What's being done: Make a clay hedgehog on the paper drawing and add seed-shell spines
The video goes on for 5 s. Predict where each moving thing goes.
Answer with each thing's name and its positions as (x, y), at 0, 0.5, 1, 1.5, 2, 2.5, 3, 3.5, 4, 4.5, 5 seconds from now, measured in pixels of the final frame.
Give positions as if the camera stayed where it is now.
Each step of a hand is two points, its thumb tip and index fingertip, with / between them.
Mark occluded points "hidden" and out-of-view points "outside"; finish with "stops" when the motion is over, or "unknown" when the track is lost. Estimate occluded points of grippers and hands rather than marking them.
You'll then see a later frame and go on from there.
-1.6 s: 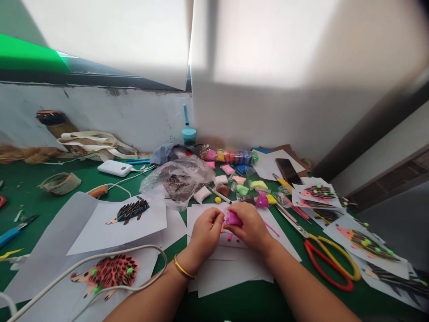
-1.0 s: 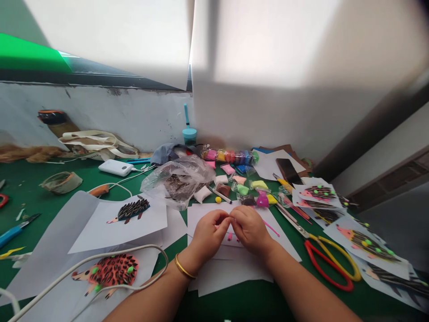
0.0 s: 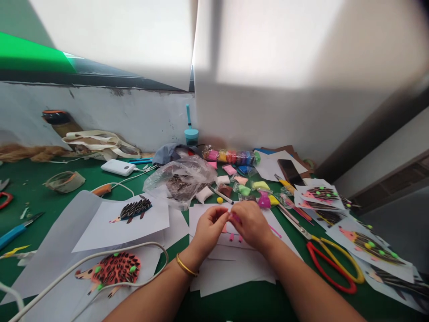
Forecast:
purple clay packet: (244, 198) (254, 179) stops
blue clay packet: (243, 170) (243, 170) (239, 181) (235, 194) (230, 209) (235, 216) (227, 208) stops
left hand: (230, 214)/(228, 213) (215, 206)/(217, 205) (214, 207)/(215, 205) (214, 207)/(216, 206) (223, 210)/(222, 207) (229, 216)/(227, 216) (221, 209)/(218, 216) (223, 208)/(223, 211) (230, 216)/(223, 223) (233, 219)/(226, 226) (231, 220)/(229, 229)
right hand: (229, 215)/(232, 214) (246, 170)/(244, 169) (239, 172)/(240, 168) (242, 173)/(241, 169) (230, 212)/(221, 200) (236, 221)/(231, 207) (231, 213)/(225, 198) (231, 217)/(228, 206) (223, 229)/(232, 225) (232, 220)/(233, 228) (235, 221)/(238, 229)

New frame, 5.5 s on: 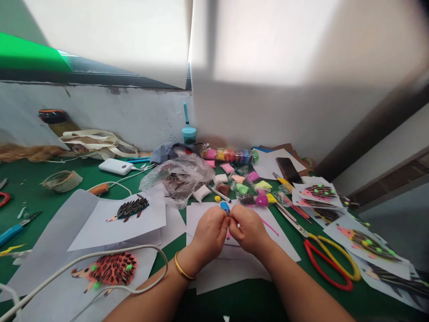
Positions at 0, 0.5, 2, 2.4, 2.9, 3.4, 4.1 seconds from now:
blue clay packet: (225, 207) (226, 214) (228, 213) (228, 213) (229, 214) (231, 213) (233, 214)
left hand: (228, 218)/(227, 226) (222, 212)/(221, 222) (223, 211)/(221, 219) (221, 210)/(219, 218) (221, 210)/(220, 219) (221, 211)/(222, 220) (224, 212)/(223, 206)
right hand: (232, 219)/(234, 226) (234, 211)/(234, 215) (230, 217)/(225, 212) (226, 220)/(223, 211) (230, 222)/(220, 213) (231, 216)/(231, 218) (225, 224)/(226, 204)

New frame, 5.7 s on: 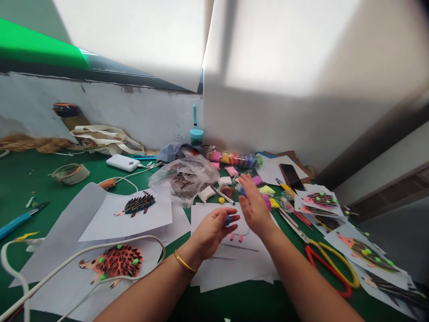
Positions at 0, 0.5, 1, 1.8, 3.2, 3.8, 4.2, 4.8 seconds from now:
piece of blue clay: (227, 220) hidden hidden (236, 238) (255, 215) (252, 217) (251, 218) (237, 210)
left hand: (226, 209)/(233, 210) (214, 204)/(238, 202) unknown
right hand: (238, 199)/(236, 181) (216, 261)/(208, 213) (224, 260)/(215, 206) (235, 231)/(229, 192) (272, 212)/(253, 176) (245, 245)/(226, 198) (272, 192)/(254, 174) (238, 215)/(235, 212)

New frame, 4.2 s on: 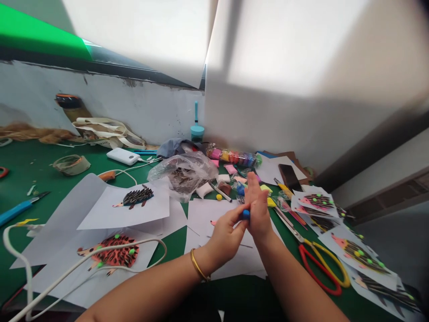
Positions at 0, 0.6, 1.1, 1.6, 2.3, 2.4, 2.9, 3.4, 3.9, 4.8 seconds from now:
piece of blue clay: (245, 215) (232, 207) (234, 208) (232, 208) (234, 213) (235, 213) (235, 214) (235, 214) (232, 209) (228, 213)
left hand: (250, 222)/(250, 205) (233, 209)/(230, 199) (234, 211)/(229, 194) (233, 209)/(234, 206) (230, 206)/(229, 212) (231, 207)/(230, 209) (229, 208)/(231, 213) (228, 208)/(229, 213) (234, 211)/(232, 207) (228, 215)/(231, 213)
right hand: (268, 190)/(251, 171) (233, 211)/(231, 209) (232, 212)/(228, 210) (235, 212)/(229, 209) (234, 216)/(229, 215) (235, 216)/(230, 214) (234, 216)/(229, 216) (234, 216)/(230, 217) (236, 213)/(230, 205) (238, 212)/(233, 210)

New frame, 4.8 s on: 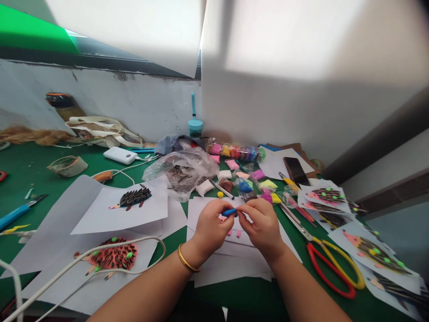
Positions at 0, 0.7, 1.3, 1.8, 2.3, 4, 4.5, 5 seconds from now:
left hand: (229, 214)/(233, 212) (233, 214)/(235, 212) (234, 214)/(234, 211) (238, 212)/(233, 210) (236, 209)/(229, 206) unknown
right hand: (240, 212)/(235, 209) (238, 211)/(236, 212) (238, 210)/(237, 212) (241, 206)/(238, 210) (240, 210)/(236, 197) (206, 280)/(197, 212) (207, 256)/(200, 200) (207, 242)/(204, 197)

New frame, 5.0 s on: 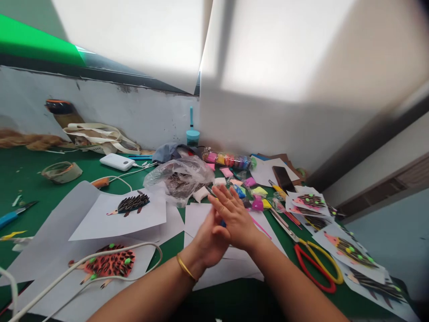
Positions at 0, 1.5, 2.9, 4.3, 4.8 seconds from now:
right hand: (207, 241)/(204, 201) (231, 238)/(220, 198) (227, 220)/(224, 216) (226, 220)/(223, 211) (226, 220)/(223, 216)

